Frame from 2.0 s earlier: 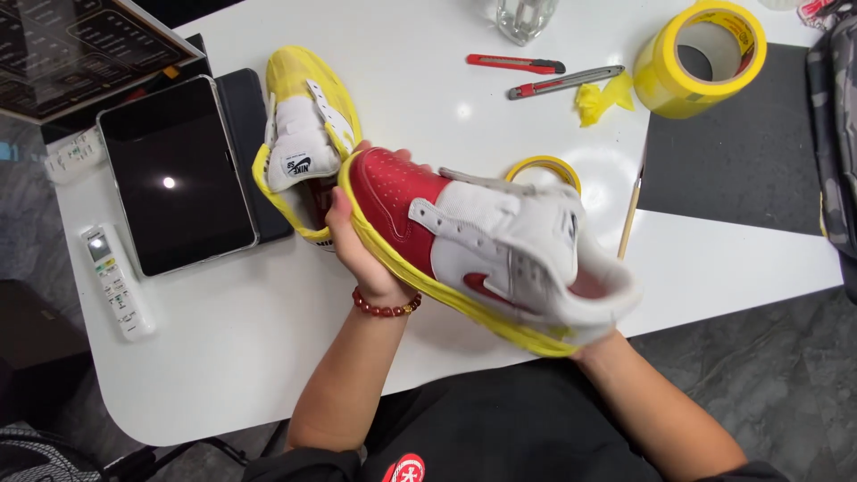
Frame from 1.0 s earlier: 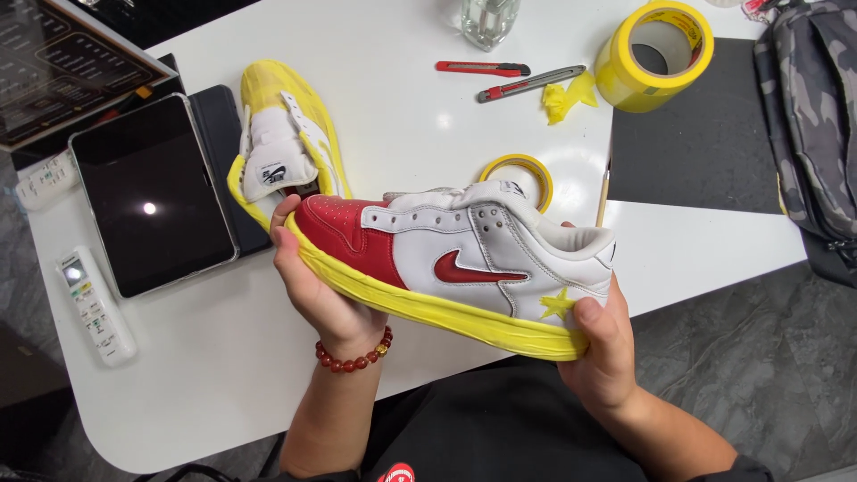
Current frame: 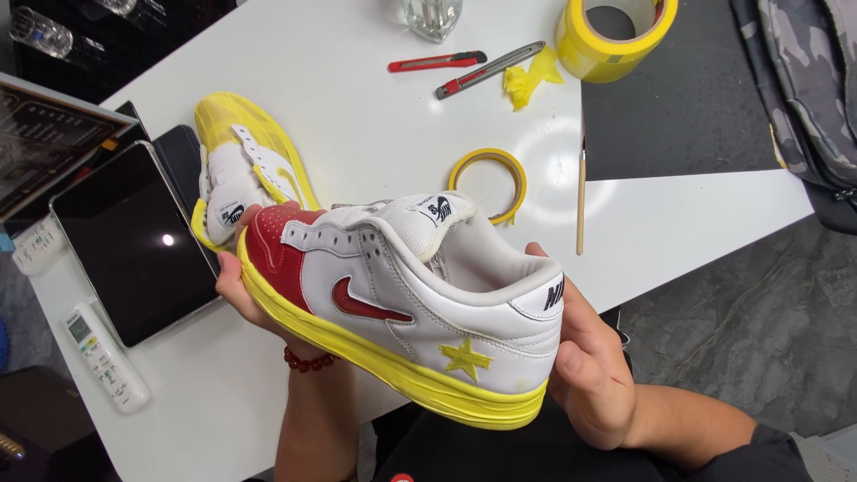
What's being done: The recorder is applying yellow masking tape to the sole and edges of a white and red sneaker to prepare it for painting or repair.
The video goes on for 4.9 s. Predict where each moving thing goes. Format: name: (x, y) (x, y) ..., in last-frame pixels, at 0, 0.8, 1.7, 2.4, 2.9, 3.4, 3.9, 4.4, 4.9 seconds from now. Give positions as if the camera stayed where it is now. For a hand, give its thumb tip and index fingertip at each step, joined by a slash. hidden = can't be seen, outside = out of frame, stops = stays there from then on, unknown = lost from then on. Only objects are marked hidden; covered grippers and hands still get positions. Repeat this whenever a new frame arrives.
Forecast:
white and red sneaker with yellow-taped sole: (402, 301) (434, 258) (446, 148) (354, 148) (357, 150) (376, 135) (378, 141) (379, 145) (392, 138)
left hand: (217, 258)/(262, 207) (265, 215)/(306, 179) (388, 173)/(375, 118) (349, 226)/(308, 174) (366, 249)/(308, 194) (387, 241)/(305, 178) (389, 255)/(327, 166) (396, 251)/(341, 164) (404, 252)/(342, 167)
right hand: (567, 342)/(527, 256) (572, 321)/(548, 220) (475, 242)/(487, 175) (420, 254)/(428, 203) (424, 264)/(424, 211) (428, 261)/(443, 214) (432, 253)/(453, 208) (424, 256)/(446, 214) (438, 253)/(457, 217)

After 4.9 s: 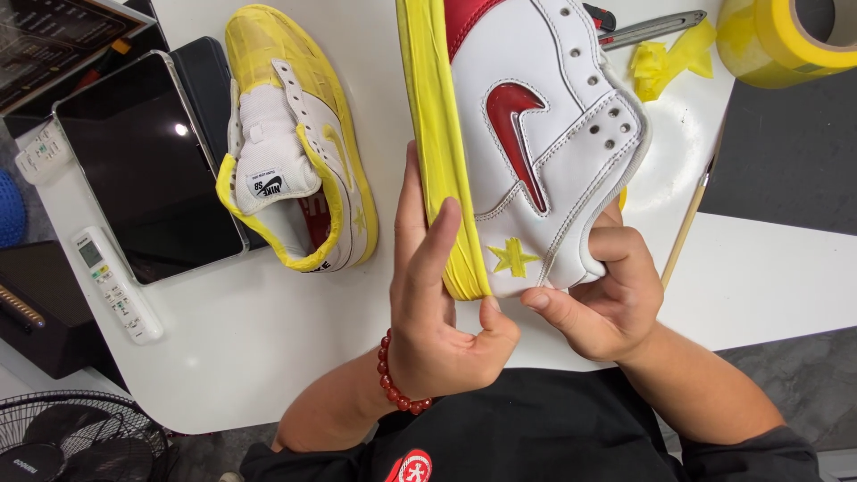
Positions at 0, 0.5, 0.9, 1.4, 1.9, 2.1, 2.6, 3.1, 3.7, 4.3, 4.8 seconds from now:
white and red sneaker with yellow-taped sole: (512, 134) (518, 135) (540, 122) (529, 116) (454, 233) (450, 274) (450, 318) (413, 325) (411, 325) (440, 312) (463, 268)
left hand: (491, 291)/(454, 203) (492, 279)/(470, 217) (505, 263)/(490, 225) (498, 295)/(406, 189) (409, 295)/(381, 177) (404, 348)/(386, 215) (375, 287)/(440, 250) (386, 255)/(431, 242) (380, 275)/(448, 263) (382, 260)/(421, 223) (448, 274)/(406, 192)
right hand: (529, 291)/(569, 257) (523, 296)/(570, 260) (544, 277)/(578, 241) (560, 277)/(584, 250) (520, 376)/(522, 347) (538, 387)/(541, 351) (502, 411)/(503, 361) (453, 445)/(458, 426) (456, 473)/(468, 439) (515, 433)/(494, 324) (594, 240)/(589, 214)

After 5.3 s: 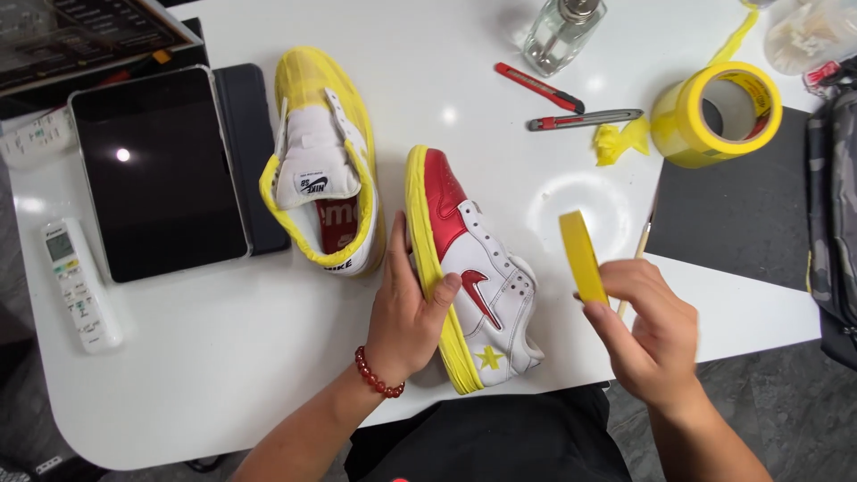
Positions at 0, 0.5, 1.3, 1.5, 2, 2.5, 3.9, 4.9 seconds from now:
white and red sneaker with yellow-taped sole: (469, 274) (477, 252) stops
narrow yellow masking tape roll: (584, 261) (476, 395) (448, 373) (461, 410) (451, 444) (469, 444) (494, 412) (583, 450)
left hand: (459, 279)/(399, 217) (470, 388)/(468, 348) (440, 333)/(449, 309) (455, 355)/(465, 344) (468, 415)/(458, 397) (467, 387)/(456, 384) (459, 364)/(418, 325) (516, 383)/(467, 341)
right hand: (580, 301)/(587, 288) (531, 442)/(499, 405) (504, 382)/(497, 368) (502, 400)/(494, 365) (490, 411)/(485, 368) (499, 398)/(493, 368) (472, 468)/(492, 441) (578, 436)/(554, 407)

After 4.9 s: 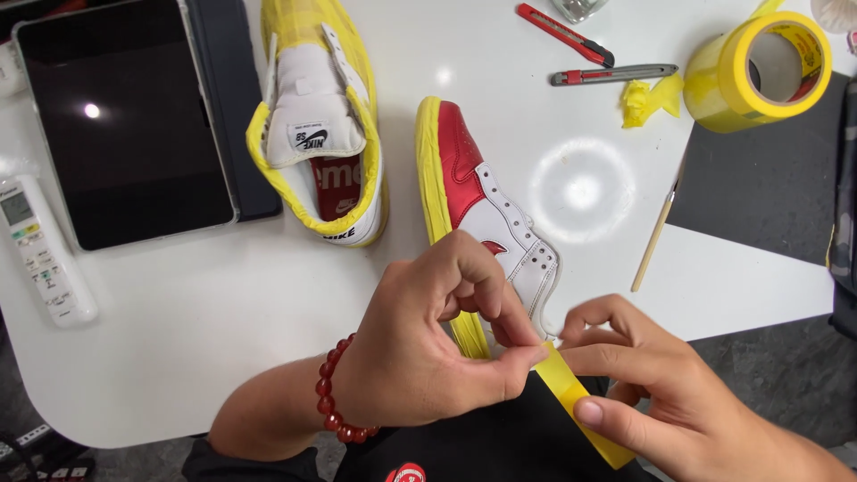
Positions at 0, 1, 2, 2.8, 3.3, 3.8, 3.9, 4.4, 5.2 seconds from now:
narrow yellow masking tape roll: (596, 422) (595, 408) (584, 399) (574, 415) (563, 412) (562, 420) (560, 418) (554, 411) (537, 413)
left hand: (536, 357)/(483, 312) (517, 279)/(499, 244) (501, 270)/(504, 246) (476, 238)/(491, 211) (473, 233)/(486, 206) (491, 237)/(489, 217) (494, 235)/(488, 216) (483, 230)/(490, 214) (477, 228)/(489, 209)
right hand: (586, 405)/(560, 374) (561, 368)/(570, 380) (576, 384)/(557, 386) (532, 349)/(534, 375) (534, 349)/(539, 373) (534, 357)/(540, 382) (533, 354)/(537, 378) (530, 348)/(537, 370) (530, 346)/(538, 370)

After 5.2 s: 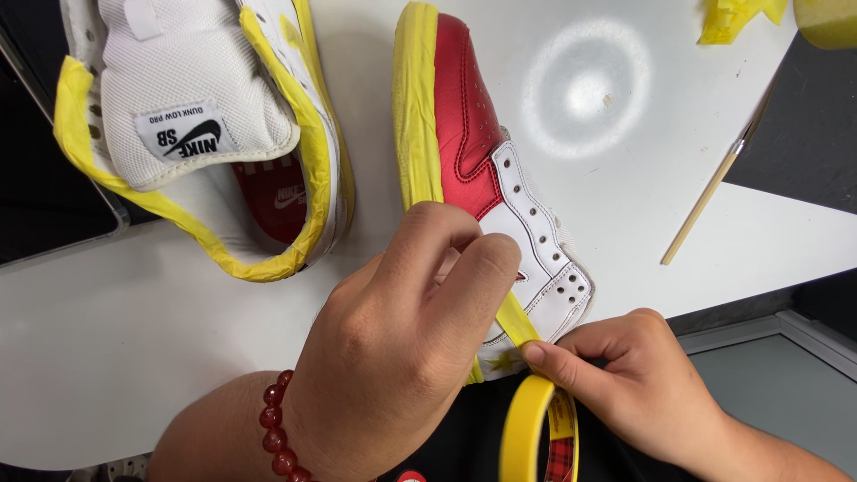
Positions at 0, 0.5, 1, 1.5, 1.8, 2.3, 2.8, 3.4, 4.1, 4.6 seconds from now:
narrow yellow masking tape roll: (541, 435) (490, 418) (485, 411) (483, 403) (482, 391) (489, 398) (550, 440) (577, 446) (567, 440) (562, 446)
left hand: (474, 267)/(496, 251) (469, 266)/(493, 245) (477, 263)/(492, 248) (472, 266)/(498, 248) (472, 260)/(498, 240) (473, 259)/(495, 238) (471, 263)/(483, 240) (476, 266)/(493, 248) (472, 261)/(479, 243) (473, 254)/(481, 238)
right hand: (534, 354)/(542, 372) (531, 357)/(532, 375) (532, 362)/(542, 388) (533, 357)/(545, 378) (533, 358)/(543, 373) (527, 409)/(521, 421) (548, 397)/(545, 393) (574, 421)/(570, 413) (548, 413)/(580, 411) (566, 426)/(599, 421)

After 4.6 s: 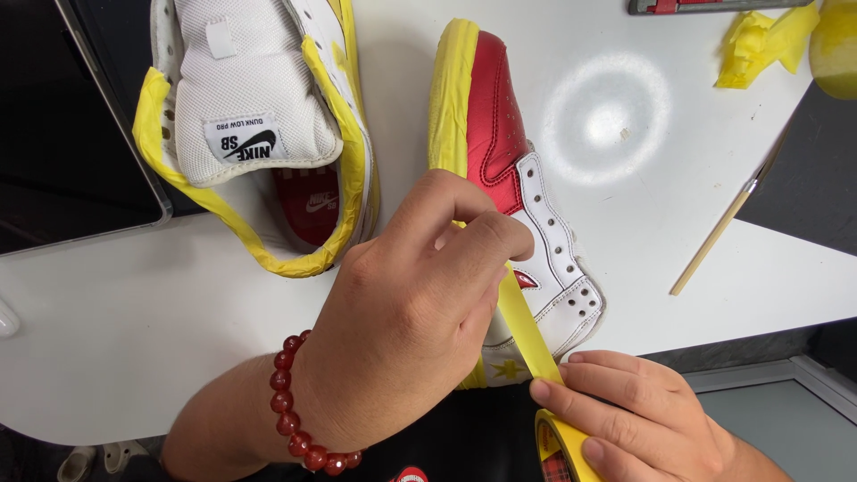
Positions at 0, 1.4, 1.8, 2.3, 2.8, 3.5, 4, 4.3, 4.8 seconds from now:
narrow yellow masking tape roll: (568, 453) (563, 442) (562, 439) (557, 433) stops
left hand: (504, 257)/(516, 242) (496, 241)/(505, 237) (517, 265)/(493, 258) (516, 260)/(493, 257) (518, 293)/(504, 269) (487, 317)/(500, 298) (482, 314)/(511, 281) (497, 320)/(517, 299) (500, 317)/(512, 312)
right hand: (573, 433)/(606, 432) (549, 413)/(594, 423) (567, 416)/(603, 423) (576, 422)/(602, 420) (593, 421)/(592, 412) (583, 415)/(563, 396) (579, 415)/(580, 412) (573, 414)/(590, 414) (577, 408)/(587, 409)

